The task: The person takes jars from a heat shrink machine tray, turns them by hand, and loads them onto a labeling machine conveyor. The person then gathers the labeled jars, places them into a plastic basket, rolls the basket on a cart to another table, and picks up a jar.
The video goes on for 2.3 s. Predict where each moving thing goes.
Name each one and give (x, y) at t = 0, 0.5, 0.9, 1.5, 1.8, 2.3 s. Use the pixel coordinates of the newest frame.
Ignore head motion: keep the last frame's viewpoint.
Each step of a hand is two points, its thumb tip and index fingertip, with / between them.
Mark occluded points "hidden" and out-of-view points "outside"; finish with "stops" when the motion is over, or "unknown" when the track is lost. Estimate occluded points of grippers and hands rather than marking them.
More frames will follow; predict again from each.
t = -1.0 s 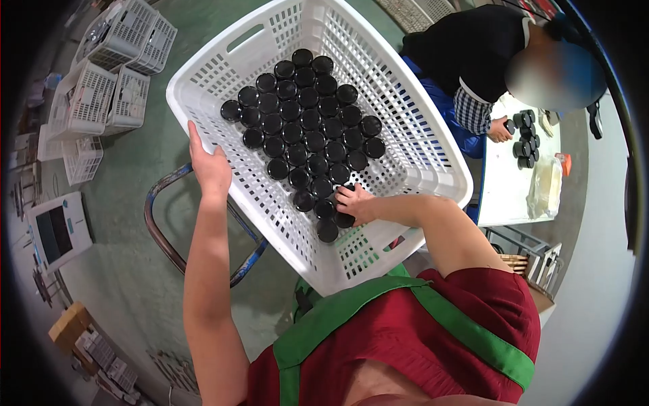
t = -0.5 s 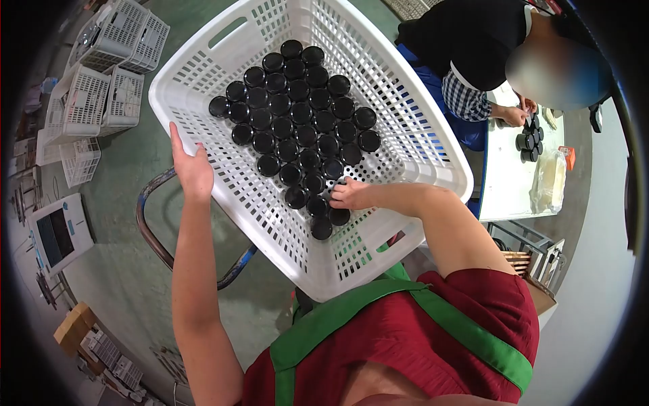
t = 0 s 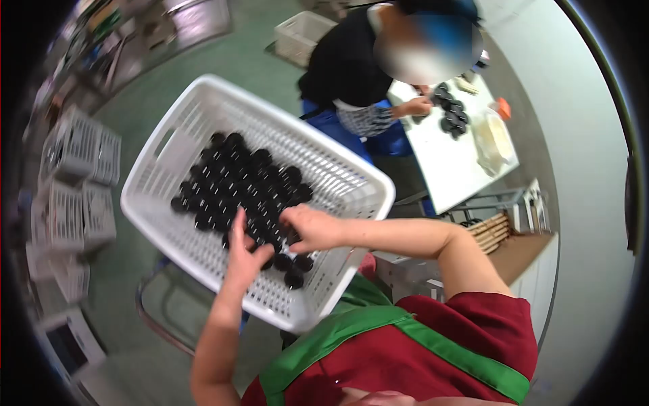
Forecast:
dark jar with black lid: (290, 232) (326, 221) (363, 218) (369, 158) (373, 155) (373, 153)
left hand: (268, 249)/(242, 210) (346, 243)/(325, 206) (378, 241)/(359, 203) (381, 178)/(362, 141) (383, 175)/(367, 138) (383, 171)/(366, 135)
right hand: (293, 249)/(286, 225) (361, 199)/(354, 179) (432, 161)/(429, 151) (404, 172)/(400, 165) (404, 170)/(401, 166) (397, 173)/(397, 170)

